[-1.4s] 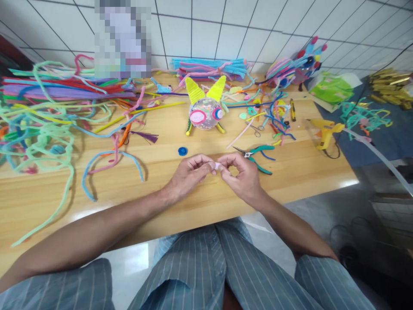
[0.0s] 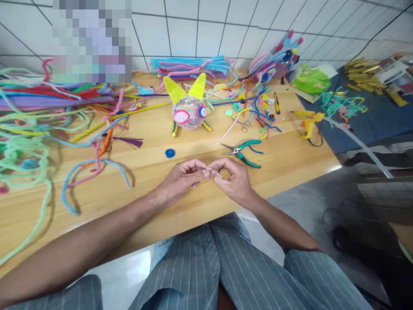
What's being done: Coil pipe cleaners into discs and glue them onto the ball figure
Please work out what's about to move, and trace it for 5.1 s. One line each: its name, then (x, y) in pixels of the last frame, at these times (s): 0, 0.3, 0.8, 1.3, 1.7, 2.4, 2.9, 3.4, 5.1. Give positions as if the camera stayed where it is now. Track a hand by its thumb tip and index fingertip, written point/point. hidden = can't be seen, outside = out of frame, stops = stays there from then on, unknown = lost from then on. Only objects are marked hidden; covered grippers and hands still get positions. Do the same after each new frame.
small pale pink coiled pipe cleaner disc: (210, 173) (209, 170) (205, 165) (201, 159) (201, 158) (203, 160) stops
yellow hot glue gun: (309, 121) (309, 121) (310, 118) (310, 114) (254, 109) (228, 132) (228, 139) stops
left hand: (212, 174)/(207, 175) (214, 173)/(206, 175) (208, 166)/(203, 169) (205, 161)/(198, 165) (205, 159)/(198, 163) (205, 161)/(200, 165) stops
right hand: (213, 171)/(210, 171) (213, 171)/(210, 168) (296, 128)/(303, 127) (306, 118)/(312, 118) (258, 118)/(257, 119) (235, 138)/(233, 142) (232, 151)/(233, 153) (229, 153)/(229, 152) (229, 155)/(236, 154)

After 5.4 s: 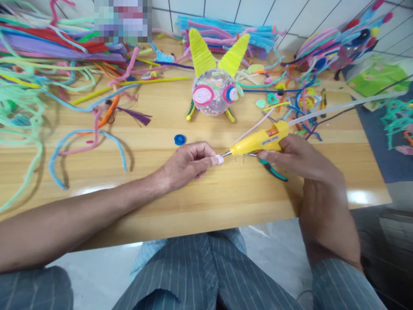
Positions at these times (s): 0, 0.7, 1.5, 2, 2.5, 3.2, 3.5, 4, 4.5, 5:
small pale pink coiled pipe cleaner disc: (219, 159) (219, 159) (218, 157) (219, 160) (222, 156) (226, 166) (222, 160) (226, 170) (221, 157) (212, 138)
yellow hot glue gun: (263, 140) (312, 123) (374, 101) (357, 129) (361, 135) stops
left hand: (223, 162)/(214, 165) (223, 161)/(212, 165) (223, 158)/(213, 163) (226, 162)/(216, 164) (225, 160)/(220, 159) (224, 172)/(222, 169) (217, 165)/(220, 167) (226, 176)/(223, 174) (225, 163)/(219, 163) (215, 138)/(207, 145)

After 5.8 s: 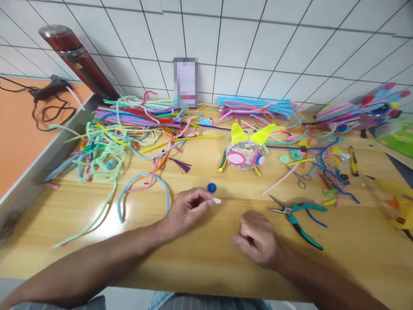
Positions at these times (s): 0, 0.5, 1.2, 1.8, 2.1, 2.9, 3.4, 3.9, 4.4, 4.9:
small pale pink coiled pipe cleaner disc: (217, 201) (217, 203) (233, 210) (229, 214) (229, 213) (232, 222) stops
straight pale pink pipe cleaner piece: (279, 181) (279, 181) (279, 181) (279, 181) (279, 181) (279, 181) (279, 181) (279, 181) (266, 187) (244, 206)
left hand: (215, 202)/(213, 205) (214, 202)/(213, 207) (238, 218)/(225, 211) (232, 219)/(224, 215) (230, 217)/(224, 215) (229, 225)/(228, 224) (231, 228)/(228, 223) (234, 228)/(227, 220) (234, 229)/(229, 223) (231, 224)/(230, 222)
right hand: (234, 233)/(249, 248) (232, 237)/(243, 248) (255, 242)/(276, 261) (255, 213)/(265, 227) (242, 215)/(247, 215) (233, 224)/(237, 228) (232, 225)/(235, 227) (296, 184)/(304, 196) (271, 187)/(269, 188) (247, 208)/(246, 208)

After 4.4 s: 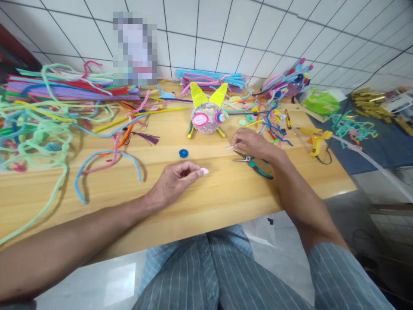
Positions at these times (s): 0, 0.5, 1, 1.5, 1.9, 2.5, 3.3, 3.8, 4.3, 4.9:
small pale pink coiled pipe cleaner disc: (205, 171) (204, 169) (204, 170) (204, 168) (204, 169) (204, 170) (203, 169) (201, 166) (197, 160) (193, 156)
straight pale pink pipe cleaner piece: (232, 147) (212, 155) (208, 165) (209, 164) (209, 162) (209, 162) (208, 162) (207, 162) (208, 160) (231, 138)
left hand: (206, 172)/(203, 175) (203, 170)/(203, 173) (204, 171)/(202, 174) (206, 168)/(201, 174) (206, 169)/(203, 173) (206, 171)/(203, 176) (205, 170)/(202, 175) (201, 169)/(198, 172) (198, 162)/(195, 167) (193, 158)/(192, 161)
right hand: (235, 145)/(234, 147) (214, 154)/(214, 155) (210, 165)/(208, 166) (212, 164)/(210, 166) (213, 162)/(210, 163) (214, 160)/(209, 163) (214, 160)/(209, 163) (212, 160)/(208, 162) (214, 158)/(210, 161) (203, 157)/(204, 159)

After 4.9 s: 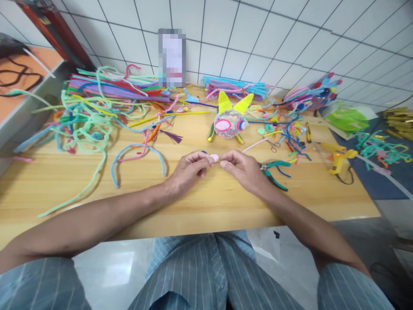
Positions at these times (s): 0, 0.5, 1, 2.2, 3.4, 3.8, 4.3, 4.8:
left hand: (215, 161)/(212, 163) (219, 165)/(214, 168) (220, 163)/(214, 167) (217, 165)/(215, 168) (214, 168)/(217, 170) (215, 164)/(216, 167) (216, 165)/(217, 169) (216, 167)/(216, 171)

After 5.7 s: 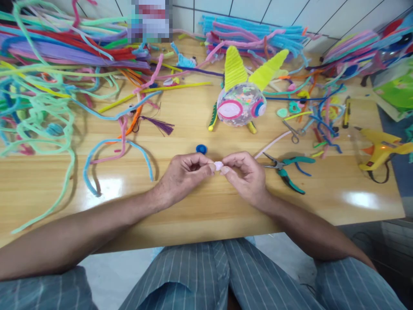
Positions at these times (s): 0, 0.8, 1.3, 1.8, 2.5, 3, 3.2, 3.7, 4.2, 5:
small pale pink coiled pipe cleaner disc: (218, 165) (220, 169) (221, 176) (222, 175) (220, 172) (220, 174) (222, 175) (221, 177) (224, 182) (217, 171)
left hand: (218, 168)/(214, 173) (215, 172)/(217, 175) (215, 180)/(220, 180) (215, 179)/(219, 180) (214, 176)/(217, 179) (214, 176)/(218, 179) (215, 178)/(218, 182) (215, 179)/(218, 182) (216, 184)/(221, 188) (212, 171)/(215, 176)
right hand: (221, 168)/(224, 165) (222, 172)/(223, 172) (224, 176)/(223, 179) (225, 176)/(224, 179) (223, 175)/(223, 176) (224, 177)/(228, 173) (231, 175)/(241, 182) (251, 168)/(257, 180) unknown

